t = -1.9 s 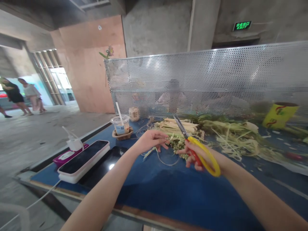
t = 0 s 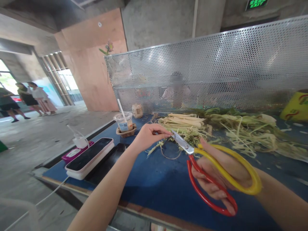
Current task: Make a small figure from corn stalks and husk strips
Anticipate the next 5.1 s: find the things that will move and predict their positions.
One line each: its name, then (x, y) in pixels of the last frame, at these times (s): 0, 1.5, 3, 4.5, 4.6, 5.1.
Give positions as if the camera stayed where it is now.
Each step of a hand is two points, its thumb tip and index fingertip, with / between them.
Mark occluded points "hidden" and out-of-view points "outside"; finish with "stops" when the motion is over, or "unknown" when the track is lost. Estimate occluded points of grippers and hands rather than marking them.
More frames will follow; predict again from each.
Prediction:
red and yellow handled scissors: (211, 168) (219, 155) (220, 163) (214, 138) (220, 135) (228, 163)
small corn stalk bundle with twine: (172, 135) (169, 137) (171, 137) (182, 153) (180, 151) (163, 130)
left hand: (169, 135)/(172, 135) (170, 139)/(170, 140) (169, 136)/(171, 139) (182, 158)/(183, 154) (180, 154)/(181, 153) (167, 129)/(165, 127)
right hand: (200, 138)/(206, 178) (208, 132)/(214, 165) (209, 137)/(217, 177) (191, 143)/(203, 140) (196, 138)/(208, 136) (211, 148)/(215, 171)

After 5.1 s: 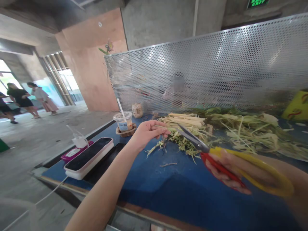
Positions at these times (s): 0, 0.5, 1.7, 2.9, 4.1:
red and yellow handled scissors: (229, 164) (223, 165) (221, 168) hidden (216, 153)
small corn stalk bundle with twine: (163, 130) (164, 128) (167, 134) (162, 143) (166, 129)
left hand: (167, 129)/(165, 127) (170, 131)/(166, 123) (174, 140)/(167, 122) (172, 156)/(171, 137) (170, 141)/(168, 124)
right hand: (212, 149)/(216, 171) (207, 156)/(213, 176) (202, 157)/(210, 178) unknown

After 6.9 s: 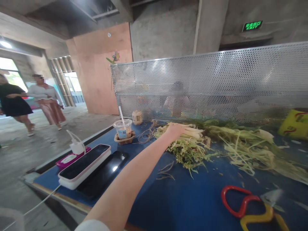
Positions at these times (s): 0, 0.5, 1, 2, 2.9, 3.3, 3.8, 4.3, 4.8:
wide green corn husk: hidden hidden hidden (221, 133) (191, 164) (188, 165) (195, 174) (203, 177) (179, 127)
pale green corn husk piece: hidden hidden hidden hidden hidden hidden (172, 142) (174, 146) (163, 139)
left hand: (186, 133)/(185, 129) (184, 131)/(183, 127) (180, 141)/(181, 140) (214, 151)/(210, 148) (187, 162)/(190, 147) (182, 152)/(186, 157) (172, 138)/(173, 142) (175, 140)/(174, 147) (166, 133)/(166, 140)

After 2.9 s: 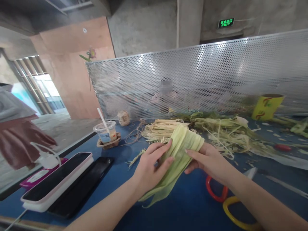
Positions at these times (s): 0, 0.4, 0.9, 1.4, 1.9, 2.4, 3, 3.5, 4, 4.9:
wide green corn husk: (174, 160) (172, 161) (180, 169) (187, 171) (164, 124) (163, 124) stops
pale green corn husk piece: hidden hidden (156, 140) (158, 144) (146, 138) (166, 145) (171, 160) (177, 178) (185, 189) (182, 181)
left hand: (170, 159)/(172, 143) (165, 149)/(170, 153) (155, 136)/(157, 141) (158, 137)/(158, 145) (148, 132)/(149, 139) (161, 144)/(161, 152) (176, 156)/(174, 161) (169, 150)/(169, 157) (175, 159)/(171, 168) (175, 160)/(171, 158)
right hand: (184, 150)/(175, 143) (182, 150)/(174, 144) (188, 147)/(183, 144) (190, 146)/(189, 145) (169, 113)/(166, 116) (167, 142)/(164, 136) (185, 139)/(178, 142) (174, 153)/(178, 157) (175, 156)/(178, 162) (180, 145)/(181, 150)

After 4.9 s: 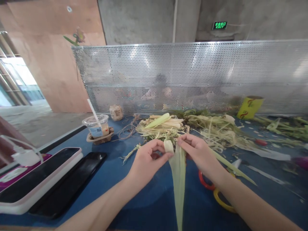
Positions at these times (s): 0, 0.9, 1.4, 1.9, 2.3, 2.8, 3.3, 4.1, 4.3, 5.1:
pale green corn husk piece: (179, 173) (165, 180) (155, 173) (167, 173) (170, 167) (191, 134) (178, 131) (166, 177) (167, 177) (176, 182)
narrow pale husk strip: (169, 148) (154, 139) (159, 141) (171, 142) (176, 139) (153, 142) (178, 189) (177, 183) stops
left hand: (172, 153)/(168, 152) (153, 135)/(151, 136) (164, 147)/(168, 144) (167, 172)/(172, 150) (168, 161)/(170, 147) (153, 159)/(157, 142) (164, 196)/(171, 183) (171, 157)/(168, 148) (169, 155)/(165, 143) (176, 155)/(172, 160)
right hand: (177, 139)/(178, 144) (167, 204)/(152, 180) (175, 170)/(172, 172) (181, 167)/(178, 166) (184, 158)/(181, 156) (207, 131)/(207, 132) (197, 130)/(194, 121) (170, 153)/(169, 146) (170, 155)/(171, 152) (169, 156)/(175, 162)

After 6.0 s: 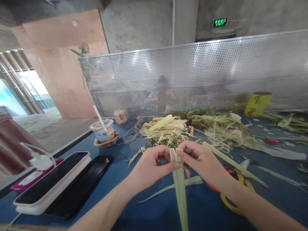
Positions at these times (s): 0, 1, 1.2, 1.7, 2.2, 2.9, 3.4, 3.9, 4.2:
pale green corn husk piece: (180, 183) (176, 172) (178, 172) (176, 165) (197, 137) (181, 134) (167, 171) (168, 162) (170, 172)
narrow pale husk strip: hidden hidden hidden (173, 149) (196, 195) (167, 174) (174, 182) stops
left hand: (181, 164)/(173, 164) (175, 155)/(168, 163) (179, 161)/(174, 159) (176, 157)/(171, 161) (184, 188)/(199, 189) (173, 169)/(175, 168) (178, 159)/(172, 158) (175, 152)/(170, 164) (176, 155)/(178, 174)
right hand: (174, 154)/(180, 159) (177, 146)/(182, 153) (178, 144)/(183, 151) (181, 141)/(187, 147) (205, 121)/(211, 127) (197, 128)/(204, 129) (174, 153)/(178, 154) (180, 151)/(177, 155) (180, 156)/(182, 156)

